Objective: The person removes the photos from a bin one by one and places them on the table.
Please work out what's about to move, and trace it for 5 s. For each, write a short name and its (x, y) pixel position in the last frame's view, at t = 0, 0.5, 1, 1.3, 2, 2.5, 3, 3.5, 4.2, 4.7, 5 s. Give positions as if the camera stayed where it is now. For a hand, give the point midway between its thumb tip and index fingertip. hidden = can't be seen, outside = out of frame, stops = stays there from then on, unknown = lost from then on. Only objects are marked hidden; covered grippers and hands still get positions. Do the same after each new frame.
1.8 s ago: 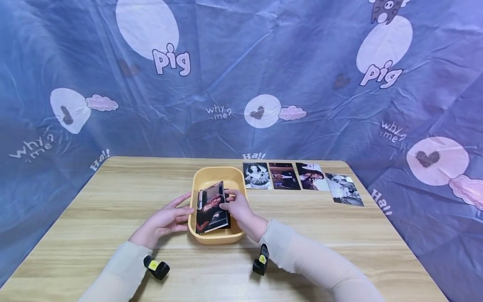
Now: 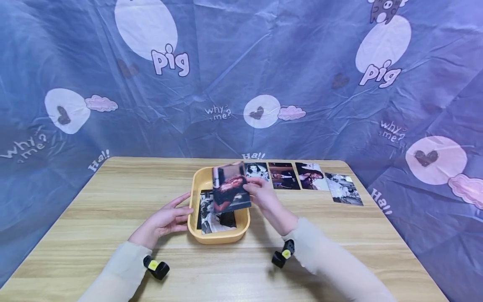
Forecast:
red-toned color portrait photo: (231, 187) (280, 188) (277, 209) (274, 212) (270, 214) stops
right hand: (249, 185) (296, 190) (293, 211) (291, 215) (292, 197) (257, 180) (230, 195) (230, 204) (228, 207) (228, 201) (228, 200)

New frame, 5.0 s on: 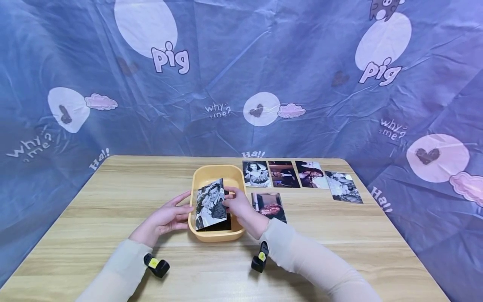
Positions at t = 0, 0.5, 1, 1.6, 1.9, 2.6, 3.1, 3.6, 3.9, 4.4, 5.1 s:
black-and-white photo of a couple: (211, 204) (219, 191) (265, 186) (298, 204) (302, 209) stops
dark brown portrait photo: (217, 224) (217, 224) (217, 224) (217, 224) (217, 224) (217, 224) (217, 224) (217, 224) (217, 224) (217, 224) (212, 205)
right hand: (227, 198) (239, 186) (286, 185) (316, 202) (323, 210) (325, 210) (311, 184) (263, 178) (238, 187) (227, 197) (228, 198)

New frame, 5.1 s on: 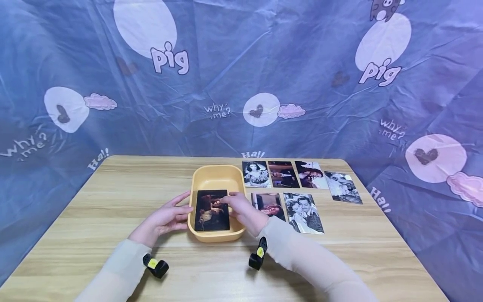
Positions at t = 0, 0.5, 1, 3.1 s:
dark brown portrait photo: (212, 210) (211, 204) (225, 189) (340, 215)
right hand: (228, 199) (226, 197) (242, 182) (360, 214)

